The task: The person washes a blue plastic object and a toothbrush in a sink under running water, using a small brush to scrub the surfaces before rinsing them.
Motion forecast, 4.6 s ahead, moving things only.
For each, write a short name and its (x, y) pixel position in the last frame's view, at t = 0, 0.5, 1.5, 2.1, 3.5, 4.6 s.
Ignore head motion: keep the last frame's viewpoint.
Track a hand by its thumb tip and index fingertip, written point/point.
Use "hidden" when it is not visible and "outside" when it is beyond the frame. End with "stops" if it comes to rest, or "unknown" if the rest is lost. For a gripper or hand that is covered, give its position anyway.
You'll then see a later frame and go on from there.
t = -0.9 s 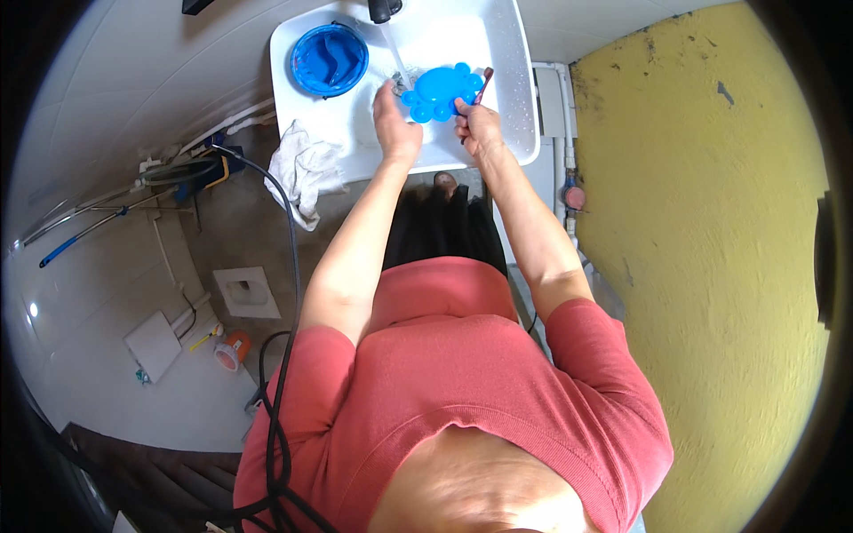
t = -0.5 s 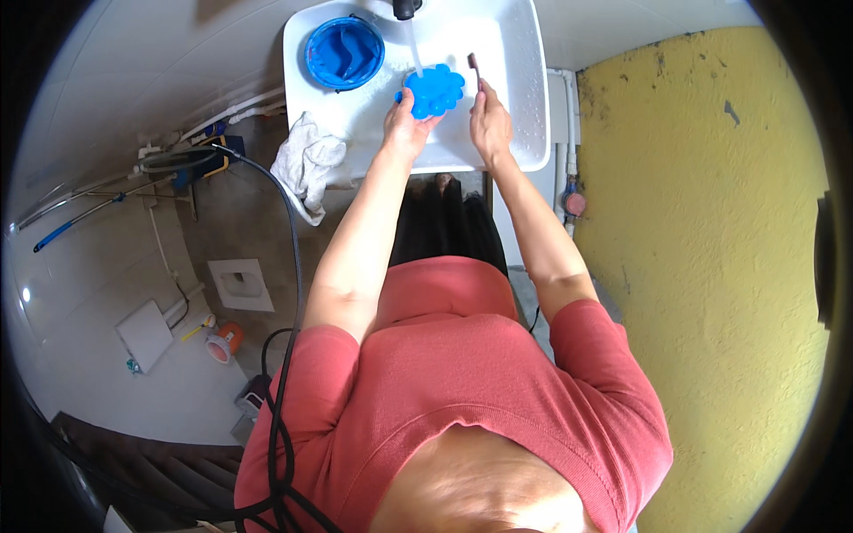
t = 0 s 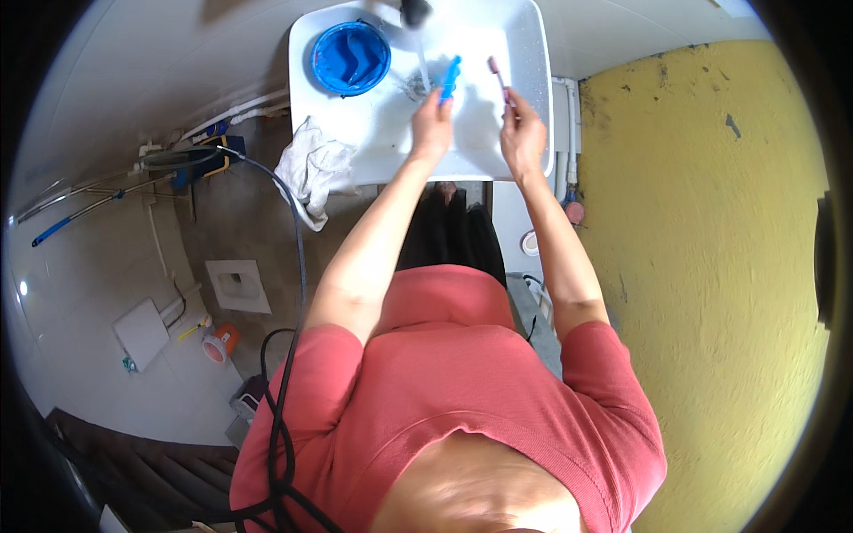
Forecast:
blue crab-shaped plastic lid: (450, 79) (482, 86) stops
round blue plastic container: (350, 59) (350, 59) (418, 69) (418, 75) (416, 76) (405, 84)
pink toothbrush: (503, 84) (452, 109) (443, 82) (426, 95) (392, 110) (436, 89)
left hand: (458, 103)/(452, 86) (348, 86)/(329, 91) (403, 66)/(402, 64) (403, 81)/(397, 77) (384, 70)/(395, 73) (382, 63)/(376, 72)
right hand: (511, 108)/(510, 92) (462, 131)/(458, 110) (451, 105)/(446, 87) (435, 115)/(427, 103) (402, 110)/(394, 100) (445, 101)/(441, 94)

